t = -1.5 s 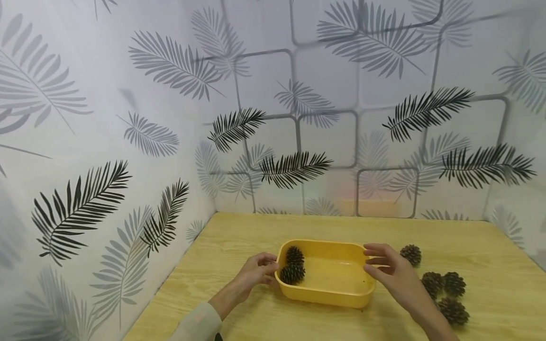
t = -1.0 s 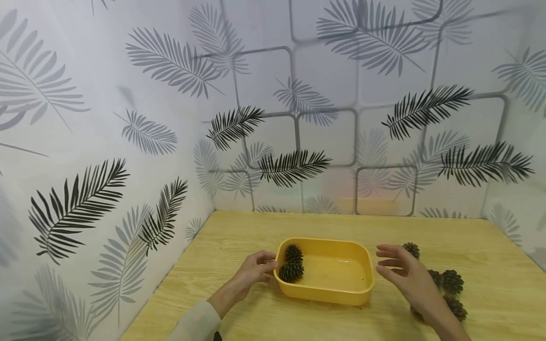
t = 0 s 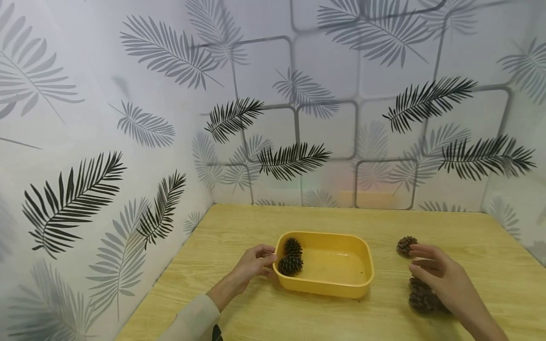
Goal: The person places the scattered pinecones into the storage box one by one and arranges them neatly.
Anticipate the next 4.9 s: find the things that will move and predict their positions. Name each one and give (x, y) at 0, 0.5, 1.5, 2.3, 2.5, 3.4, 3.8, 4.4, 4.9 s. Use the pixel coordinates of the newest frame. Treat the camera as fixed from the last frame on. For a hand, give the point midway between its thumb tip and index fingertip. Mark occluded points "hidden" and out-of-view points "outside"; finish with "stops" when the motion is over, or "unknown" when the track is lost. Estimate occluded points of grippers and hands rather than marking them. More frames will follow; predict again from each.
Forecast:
brown pinecone: (421, 300) (421, 300) (421, 300) (420, 301) (419, 300) (413, 299) (405, 292) (399, 283) (393, 276)
right hand: (398, 247) (407, 254) (409, 267) (404, 282) (404, 286) (396, 287) (388, 278) (383, 268) (378, 262)

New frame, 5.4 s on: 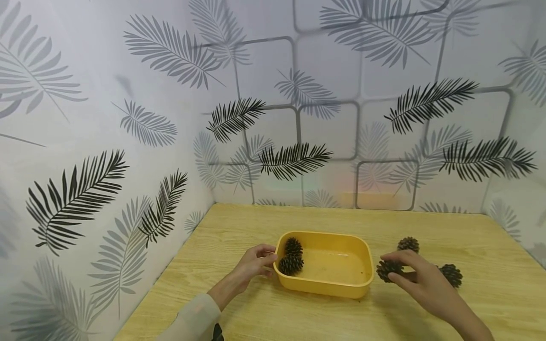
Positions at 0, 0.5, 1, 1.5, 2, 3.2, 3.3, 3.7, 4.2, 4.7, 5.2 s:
brown pinecone: (390, 270) (388, 266) (381, 261) (371, 256) (356, 252) (337, 238) (336, 238) (333, 238) (327, 241) (323, 243) (319, 247)
right hand: (376, 259) (374, 255) (367, 251) (359, 246) (344, 242) (327, 229) (327, 230) (325, 231) (319, 232) (316, 235) (312, 238)

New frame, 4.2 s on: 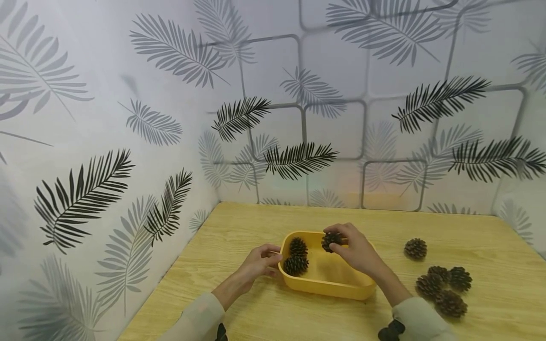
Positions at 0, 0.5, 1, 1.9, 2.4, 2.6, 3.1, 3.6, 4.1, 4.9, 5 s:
brown pinecone: (333, 242) (329, 244) (324, 248) (317, 252) stops
right hand: (324, 233) (321, 235) (318, 239) (317, 242) (318, 243) (317, 243) (321, 242) (323, 242) (330, 241) (340, 244) (341, 244)

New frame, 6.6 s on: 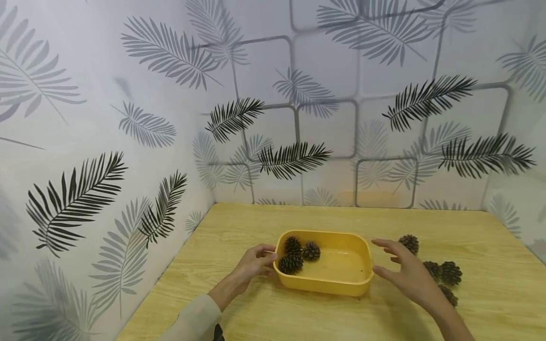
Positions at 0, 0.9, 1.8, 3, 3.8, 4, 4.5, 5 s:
brown pinecone: (447, 296) (447, 296) (447, 296) (447, 296) (445, 299) (444, 299) (439, 290) (433, 280)
right hand: (365, 246) (394, 254) (415, 263) (423, 280) (423, 287) (423, 286) (417, 278) (411, 270)

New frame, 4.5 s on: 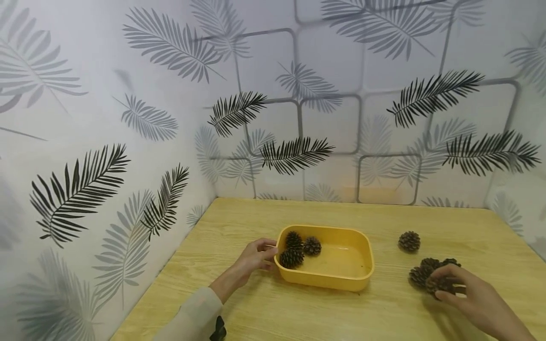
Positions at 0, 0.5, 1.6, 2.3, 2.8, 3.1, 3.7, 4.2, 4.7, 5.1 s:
brown pinecone: (440, 285) (434, 276) (413, 259) (400, 253) (387, 251) (379, 252) (360, 250) (344, 247) (333, 248) (327, 249)
right hand: (418, 275) (412, 266) (396, 249) (384, 243) (373, 242) (365, 242) (349, 241) (335, 239) (323, 240) (317, 241)

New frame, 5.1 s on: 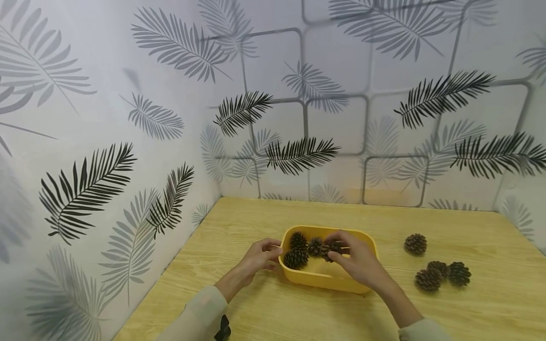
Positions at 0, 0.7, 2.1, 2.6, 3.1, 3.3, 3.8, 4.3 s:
brown pinecone: (332, 250) (323, 253) (319, 260) (318, 262) (317, 267) stops
right hand: (322, 242) (314, 244) (309, 251) (310, 255) (310, 250) (312, 246) (314, 242) (326, 239)

